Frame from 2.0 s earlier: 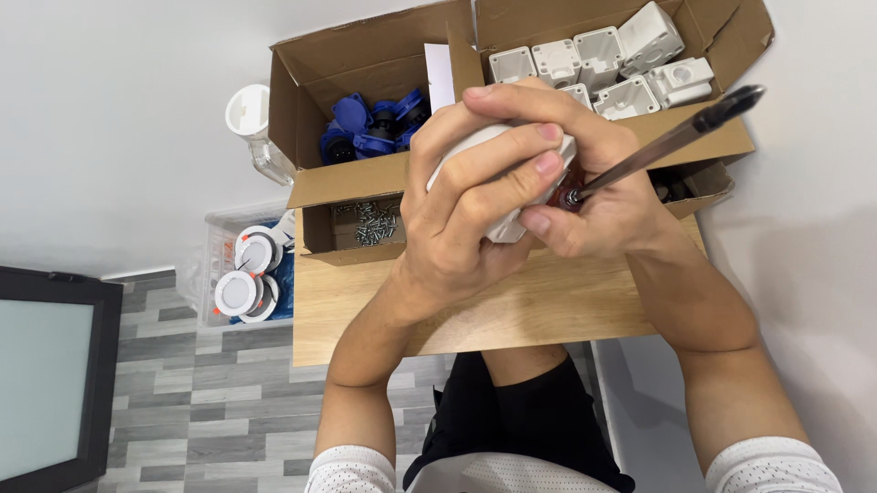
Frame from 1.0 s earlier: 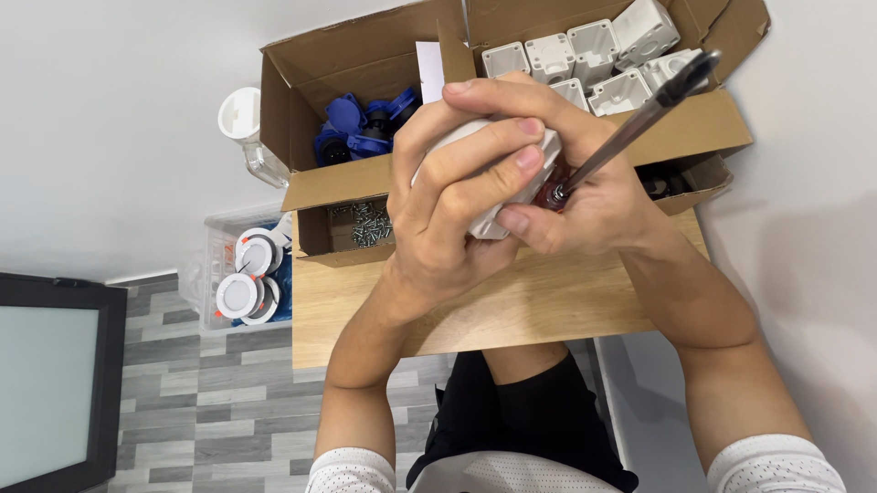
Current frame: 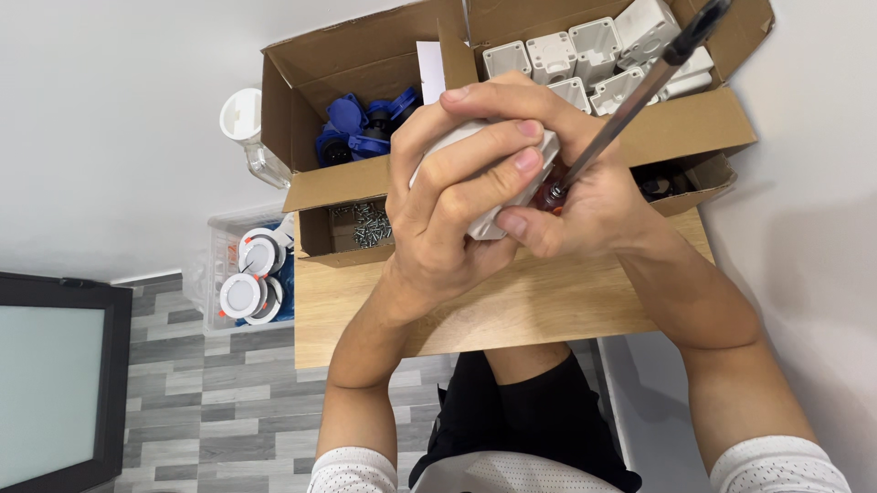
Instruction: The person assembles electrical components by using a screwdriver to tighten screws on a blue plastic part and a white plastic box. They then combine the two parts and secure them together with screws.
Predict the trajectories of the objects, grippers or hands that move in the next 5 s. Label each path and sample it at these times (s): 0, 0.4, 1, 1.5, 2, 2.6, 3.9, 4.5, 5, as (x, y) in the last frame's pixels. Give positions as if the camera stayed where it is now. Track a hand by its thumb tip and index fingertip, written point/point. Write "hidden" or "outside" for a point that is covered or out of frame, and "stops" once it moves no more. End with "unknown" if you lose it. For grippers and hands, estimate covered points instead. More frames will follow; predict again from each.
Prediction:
orange-handled screwdriver: (562, 188) (561, 186) (558, 187) (569, 179) (571, 176) (559, 177) hidden (482, 261) (517, 301)
left hand: (528, 164)/(525, 156) (517, 165)/(518, 153) (519, 167)/(517, 154) (530, 171)/(520, 152) (518, 173)/(522, 153) (535, 200)/(514, 150) unknown
right hand: (500, 222)/(463, 94) (502, 208)/(457, 87) (500, 217)/(455, 87) (501, 204)/(461, 83) (498, 210)/(463, 89) (484, 215)/(453, 91) (613, 68)/(642, 71) (479, 261)/(459, 269) (499, 304)/(487, 309)

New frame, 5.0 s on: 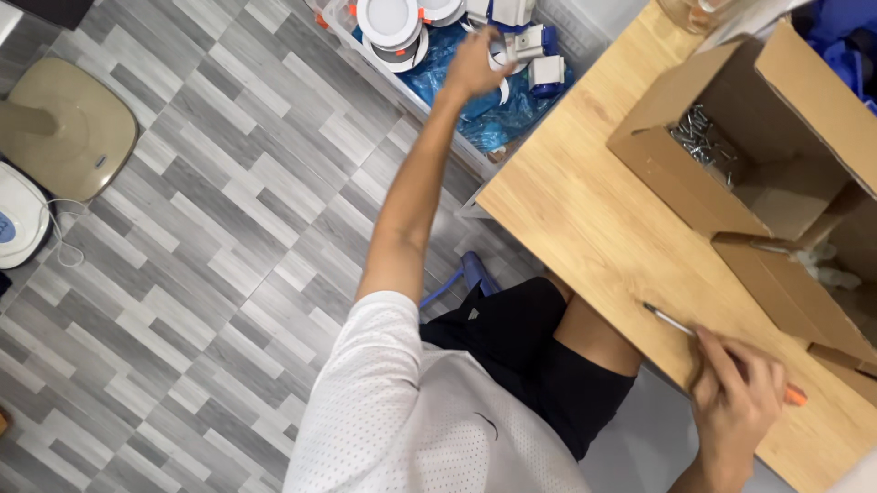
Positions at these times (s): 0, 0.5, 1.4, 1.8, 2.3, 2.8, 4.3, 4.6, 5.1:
orange-handled screwdriver: (713, 341) (715, 350) (736, 329) (767, 347) stops
white socket box with blue cover: (529, 44) (534, 40) (469, 74) (665, 327) (697, 338) (701, 332) (705, 341) (710, 338) (685, 330)
small white cable gland cap: hidden hidden hidden (657, 316) (692, 326) (690, 324) (704, 338) hidden hidden
left hand: (519, 63)/(502, 36) (539, 47)/(557, 21) (465, 91)/(450, 48) (643, 349)/(683, 318) (699, 345)/(732, 344) (705, 360)/(721, 316) (703, 341)/(728, 344) (739, 344)/(767, 324) outside
right hand: (707, 333)/(701, 330) (705, 329)/(699, 330) (742, 340)/(737, 315) (632, 353)/(702, 319) (656, 341)/(721, 317) (659, 337)/(720, 313) (654, 339)/(715, 317) stops

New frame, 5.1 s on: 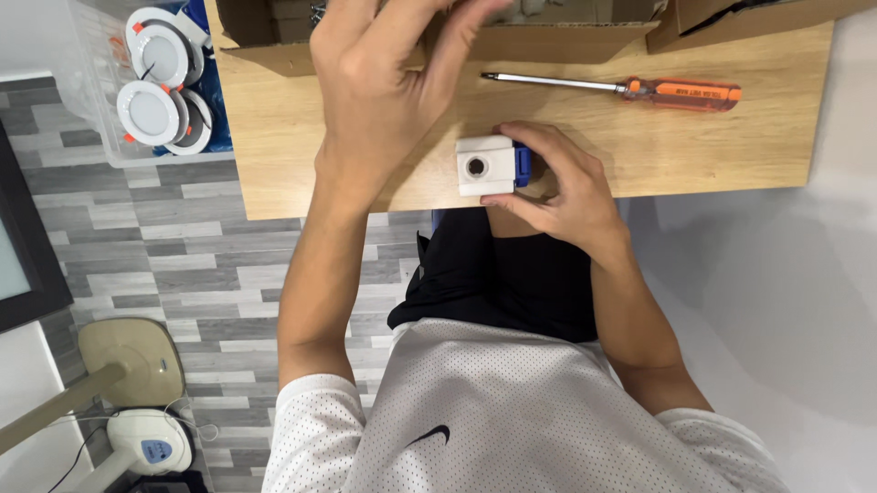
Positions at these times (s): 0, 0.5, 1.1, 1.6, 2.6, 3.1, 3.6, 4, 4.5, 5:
orange-handled screwdriver: (618, 88) (618, 88) (648, 99) (681, 192) (644, 191) stops
white socket box with blue cover: (492, 164) (497, 160) (488, 145) stops
left hand: outside (522, 162)/(510, 130) (517, 172)/(510, 129) stops
right hand: (482, 200)/(505, 130) (587, 147)/(604, 105) (675, 123)/(709, 96) (764, 197)/(774, 186) (700, 212)/(718, 192) (711, 186)/(688, 189) (686, 206)/(703, 187) (678, 205)/(695, 193) (691, 193)/(694, 186) (708, 180)/(695, 183)

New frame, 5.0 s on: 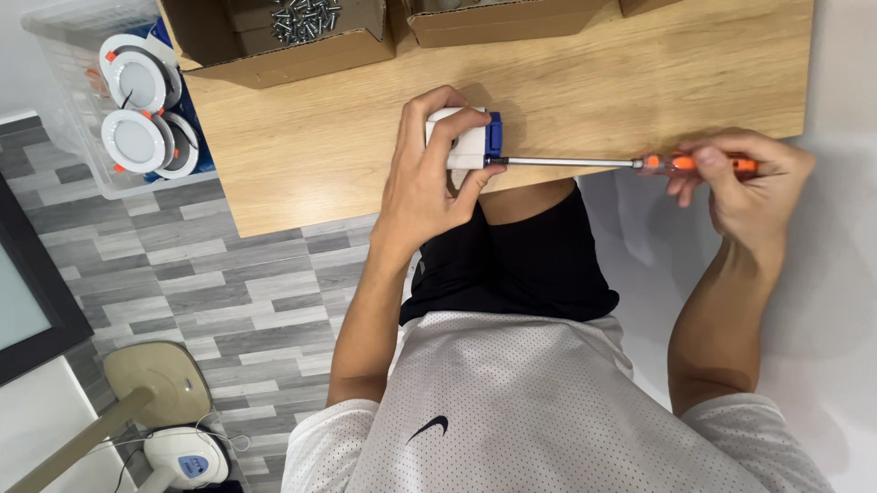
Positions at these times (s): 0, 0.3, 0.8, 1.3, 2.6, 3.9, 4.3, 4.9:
orange-handled screwdriver: (636, 163) (639, 162) (642, 159) (646, 159) (650, 166) (666, 145) (660, 152) (642, 156)
left hand: (502, 160)/(482, 115) (502, 160)/(482, 115) (504, 163)/(484, 116) (492, 165)/(484, 115) (497, 155)/(480, 116) (490, 163)/(473, 111) (481, 163)/(470, 142) (492, 168)/(486, 136)
right hand: (698, 144)/(686, 147) (685, 184)/(706, 150) (688, 175)/(707, 159) (699, 155)/(708, 138) (703, 183)/(717, 157) (760, 148)/(759, 134) (752, 153)/(752, 139) (729, 141)/(716, 138)

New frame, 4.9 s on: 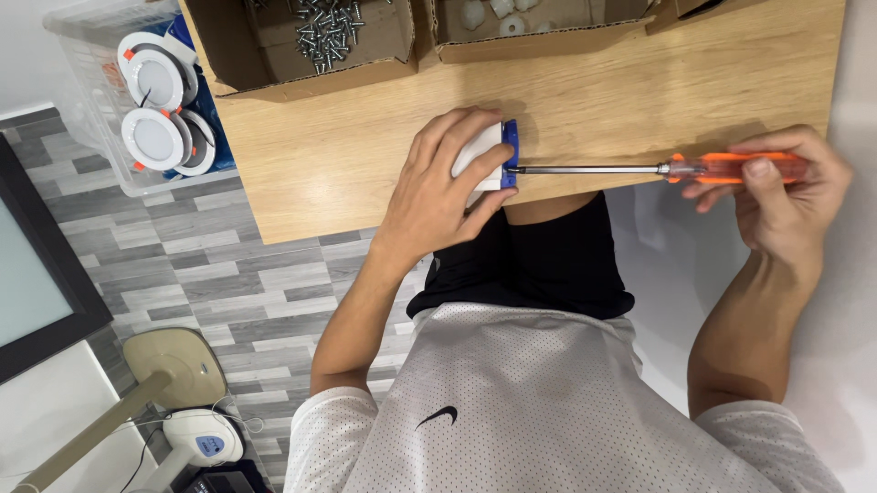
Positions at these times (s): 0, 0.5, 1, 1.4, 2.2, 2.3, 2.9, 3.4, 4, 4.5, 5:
left hand: (513, 185)/(508, 153) (514, 186)/(509, 153) (515, 186)/(510, 152) (516, 185)/(509, 153) (516, 185)/(515, 142) (517, 185)/(519, 138) (505, 178)/(517, 134) (506, 175)/(518, 134) (510, 176)/(517, 137) (508, 168)/(519, 135) (516, 163)/(522, 137)
right hand: (749, 160)/(737, 154) (706, 193)/(716, 164) (716, 157)/(708, 164) (705, 200)/(719, 153) (728, 148)/(713, 150) (715, 163)/(719, 150) (710, 169)/(720, 151) (724, 155)/(712, 154) (727, 155)/(715, 153) (718, 183)/(714, 145) (695, 194)/(723, 169)

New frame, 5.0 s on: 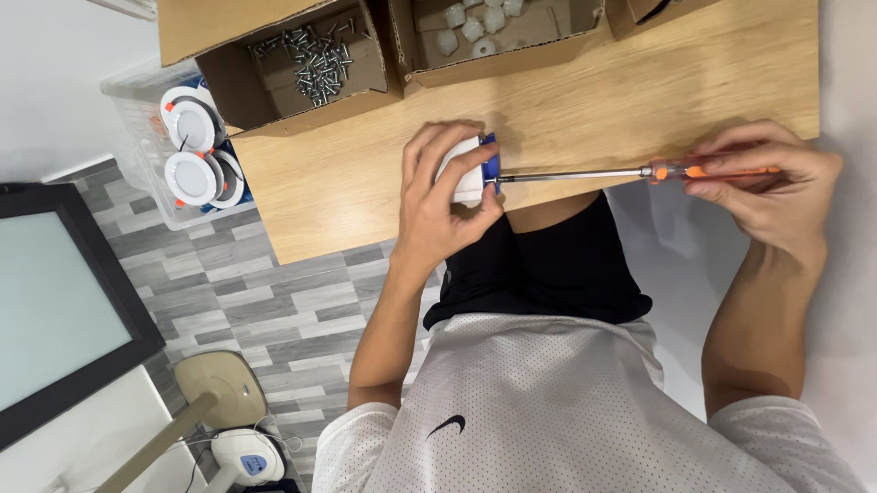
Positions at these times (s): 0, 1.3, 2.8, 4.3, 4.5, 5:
orange-handled screwdriver: (644, 171) (662, 162) (637, 191) (631, 193) (636, 192) (637, 189)
left hand: (493, 176)/(495, 152) (501, 198)/(478, 124) (511, 205)/(494, 176) (509, 204)/(500, 176) stops
right hand: (684, 191)/(708, 165) (735, 181)/(748, 152) (710, 174)/(691, 177) (680, 201)/(698, 170) (687, 212)/(706, 170) (685, 206)/(708, 178)

